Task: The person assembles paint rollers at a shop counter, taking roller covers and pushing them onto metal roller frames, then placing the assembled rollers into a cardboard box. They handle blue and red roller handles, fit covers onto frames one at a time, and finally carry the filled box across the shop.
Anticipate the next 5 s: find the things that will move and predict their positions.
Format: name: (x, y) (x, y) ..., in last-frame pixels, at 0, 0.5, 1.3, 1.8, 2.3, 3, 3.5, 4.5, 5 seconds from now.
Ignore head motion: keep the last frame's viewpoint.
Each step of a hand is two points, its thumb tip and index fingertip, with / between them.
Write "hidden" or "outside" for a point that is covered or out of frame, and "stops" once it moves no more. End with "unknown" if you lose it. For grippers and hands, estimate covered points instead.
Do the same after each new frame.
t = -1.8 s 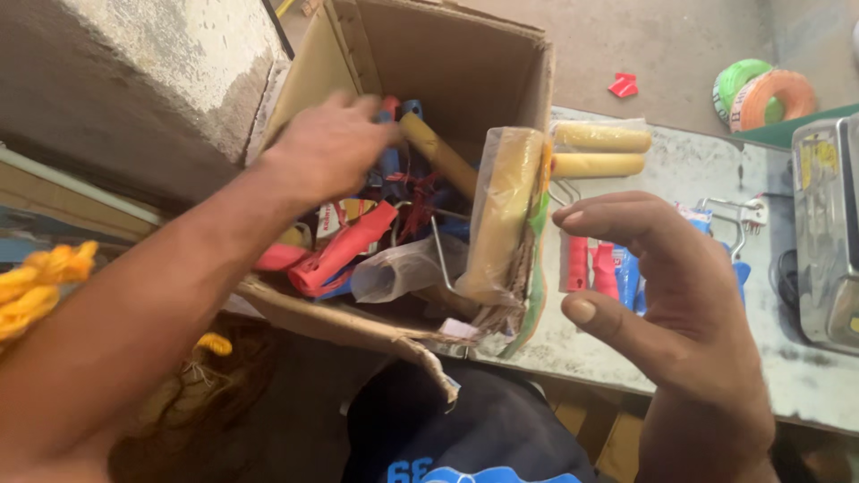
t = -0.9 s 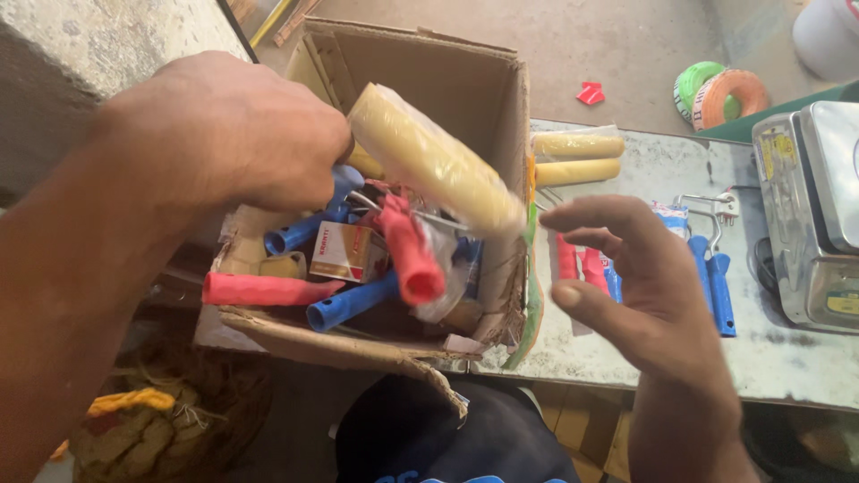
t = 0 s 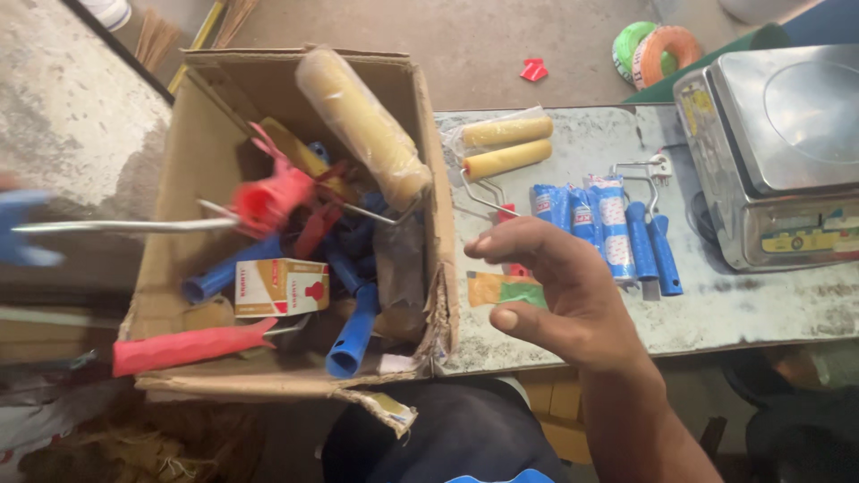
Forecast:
blue-handled bare roller frame: (40, 228) (69, 247) (473, 334) (558, 238) (599, 225) (581, 250) stops
blue-handled bare roller frame: (248, 260) (248, 260) (248, 260) (248, 260) (248, 260) (248, 260) (248, 260) (217, 257) (322, 281)
red-handled roller in plastic wrap: (342, 181) (311, 186) (323, 269) stops
left hand: (196, 302)/(209, 274) (267, 364)/(269, 328) (472, 347)/(473, 317) (577, 240)/(587, 238) (598, 269)/(593, 254) (503, 316)/(510, 278) (249, 281)/(240, 247) (165, 292)/(175, 269) (262, 357)/(305, 290)
right hand: (495, 318)/(488, 253) (525, 303)/(501, 262) (632, 278)/(606, 194) (614, 258)/(614, 221) (607, 238)/(624, 221) (587, 219)/(617, 188) (468, 232)/(476, 195) (428, 275)/(435, 243) (393, 342)/(391, 275)

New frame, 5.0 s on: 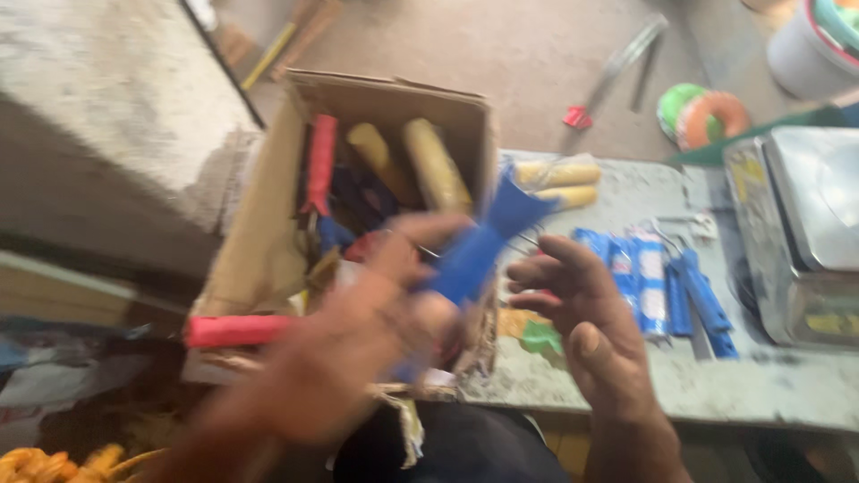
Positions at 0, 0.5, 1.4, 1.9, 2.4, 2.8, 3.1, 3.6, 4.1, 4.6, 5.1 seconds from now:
blue-handled bare roller frame: (503, 221) (685, 308) (650, 290) stops
red-handled yellow paint roller: (387, 172) (387, 172) (387, 172) (392, 233) (357, 236) (345, 215) (586, 261) (653, 291) (661, 270) (674, 255) (633, 268)
red-handled roller in plastic wrap: (436, 201) (436, 201) (436, 201) (436, 201) (436, 201) (436, 201) (436, 201) (402, 227) (363, 314) (585, 287) (580, 307)
tangled red string: hidden hidden hidden hidden (342, 332) (325, 376) (516, 374) (449, 357) (463, 361) (429, 369) (483, 384)
left hand: (440, 308)/(469, 233) (585, 458)/(565, 350) (365, 258)/(357, 225) (412, 297)/(403, 254) (326, 268)/(326, 246) (282, 304)/(292, 229) (497, 324)/(502, 287) (384, 263)/(389, 257) (400, 168)/(412, 178) (606, 282)/(619, 267) (593, 268)/(607, 260)
right hand: (580, 330)/(553, 244) (678, 329)/(658, 299) (677, 265)/(707, 248) (631, 267)/(637, 238) (614, 268)/(611, 232) (584, 276)/(566, 226) (546, 288)/(532, 249) (625, 314)/(616, 292) (617, 299)/(606, 272) (629, 301)/(618, 254) (602, 301)/(608, 261)

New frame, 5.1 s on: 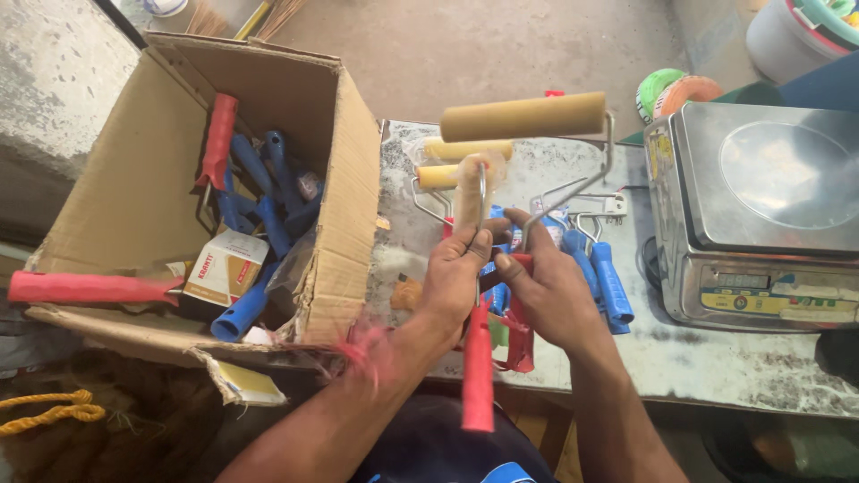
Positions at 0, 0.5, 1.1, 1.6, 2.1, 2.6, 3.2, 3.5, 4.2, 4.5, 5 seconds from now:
red-handled yellow paint roller: (540, 217) (676, 201) (782, 229) (571, 206) (501, 220) (522, 201) (546, 212) (519, 206) (450, 235) (447, 235) (434, 230)
red-handled roller in plastic wrap: (476, 262) (530, 302) (456, 289) (438, 242) (460, 218) (485, 219) (519, 213) (494, 201) (437, 229) (435, 240) (435, 240)
clear plastic sleeve: (293, 268) (293, 268) (293, 268) (293, 268) (293, 268) (293, 268) (293, 268) (293, 268) (293, 268) (293, 268) (307, 242)
tangled red string: (369, 349) (539, 331) (499, 283) (455, 254) (413, 226) stops
green and orange strip: (450, 315) (450, 315) (450, 315) (450, 315) (450, 315) (450, 315) (450, 315) (439, 357) (425, 357) stops
left hand: (487, 215)/(509, 208) (566, 303)/(580, 264) (502, 286)/(503, 254) (459, 216)/(466, 204) (486, 182)/(487, 161) (526, 177)/(534, 162) (479, 229)/(476, 201) (452, 334)/(449, 279) (274, 405)/(311, 336) (226, 361)/(240, 308) (249, 303)/(262, 273)
right hand: (501, 255)/(514, 211) (638, 214)/(642, 185) outside/(845, 160) (541, 229)/(552, 199) (476, 245)/(492, 199) (472, 250)/(484, 192) (503, 278)/(512, 242) (475, 251)/(494, 222) (422, 271)/(466, 232) (408, 283)/(464, 232) (394, 285)/(446, 223)

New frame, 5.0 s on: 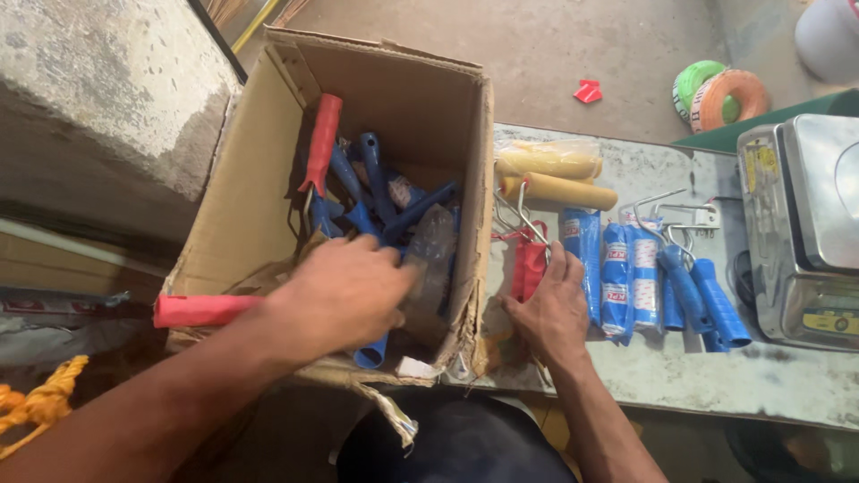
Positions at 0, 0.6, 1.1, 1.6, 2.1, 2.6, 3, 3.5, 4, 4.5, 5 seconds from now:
red-handled yellow paint roller: (545, 241) (539, 237) (549, 273) (700, 299) (827, 378) (764, 324) (751, 287) (696, 266) (625, 324) (658, 296) (648, 283)
clear plastic sleeve: (429, 255) (367, 113) (389, 208) (493, 151) (693, 210) (670, 137) (727, 94) (732, 163) (698, 170) stops
left hand: (379, 320)/(387, 287) (342, 170)/(343, 164) (338, 233)/(337, 222) (558, 209)/(554, 182) (760, 244)/(766, 204) (779, 214)/(768, 214) (770, 186)/(762, 186) (794, 192)/(763, 179) (638, 282)/(612, 223) (660, 292)/(667, 236) (646, 281)/(616, 200)
right hand: (500, 297)/(561, 235) (509, 293)/(551, 234) (540, 286)/(558, 270) (670, 320)/(665, 313) (775, 388)/(774, 381) (743, 353)/(737, 344) (730, 310)/(721, 306) (727, 297)/(720, 284) (660, 337)/(649, 325) (676, 258)/(704, 193) (710, 218)/(718, 188)

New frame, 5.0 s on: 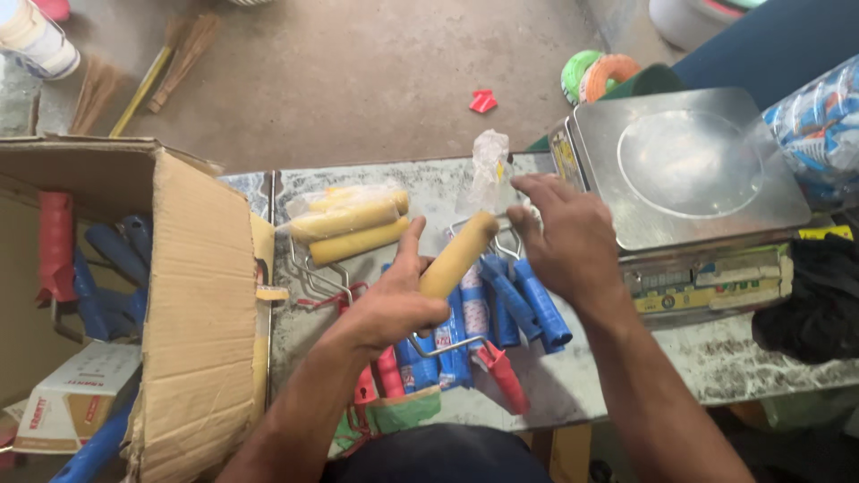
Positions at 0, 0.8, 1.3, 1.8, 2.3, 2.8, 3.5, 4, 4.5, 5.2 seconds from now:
red-handled yellow paint roller: (459, 309) (459, 304) (460, 286) (558, 300) (507, 297) (505, 296) (499, 272) (517, 253) (528, 252) (511, 259)
clear plastic sleeve: (487, 169) (487, 169) (487, 169) (487, 169) (501, 187) (465, 204) (410, 154) (428, 170) (483, 174) (456, 125)
left hand: (446, 310)/(415, 220) (449, 264)/(459, 237) (451, 220)/(471, 211) (490, 180)/(484, 150) (498, 186)/(492, 168) (474, 201)/(477, 187) (473, 195)/(477, 165) (471, 181)/(480, 159) (487, 160)/(484, 157) (494, 181)/(495, 177)
right hand: (490, 225)/(500, 187) (523, 201)/(539, 179) (462, 325)/(462, 297) (552, 343)/(546, 341) (525, 368)/(531, 369) (529, 359)/(532, 361) (528, 315)/(517, 284) (535, 258)/(534, 244) (552, 273)/(554, 259) (509, 288)/(514, 277)

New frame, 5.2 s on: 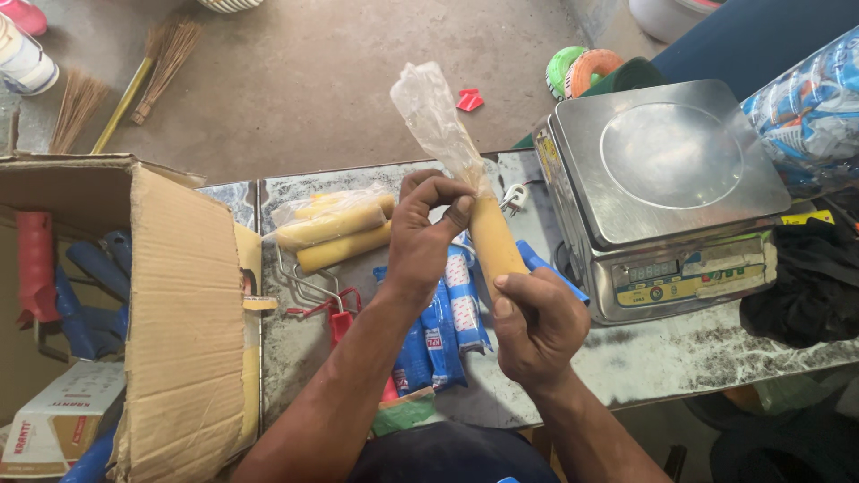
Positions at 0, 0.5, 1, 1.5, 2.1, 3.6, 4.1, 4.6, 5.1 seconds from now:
red-handled yellow paint roller: (502, 262) (483, 262) (496, 245) (499, 238) (477, 248) (444, 310) (435, 294) (355, 302) (341, 312)
clear plastic sleeve: (438, 123) (468, 132) (492, 133) (487, 152) (457, 203) (428, 250) (417, 225) (364, 229) (347, 247)
left hand: (480, 181)/(480, 177) (441, 158)/(490, 165) (466, 205)/(487, 208) (470, 226)/(469, 215) (459, 250)/(459, 239) (429, 264)/(422, 261) (419, 251)/(413, 239) (328, 274)/(301, 256) (356, 318)/(303, 281)
right hand: (501, 293)/(505, 281) (476, 309)/(479, 297) (473, 281)/(477, 266) (477, 268)/(483, 254) (497, 256)/(503, 222) (443, 319)/(437, 300) (428, 282)/(429, 273) (328, 268)/(335, 261) (333, 306)/(338, 290)

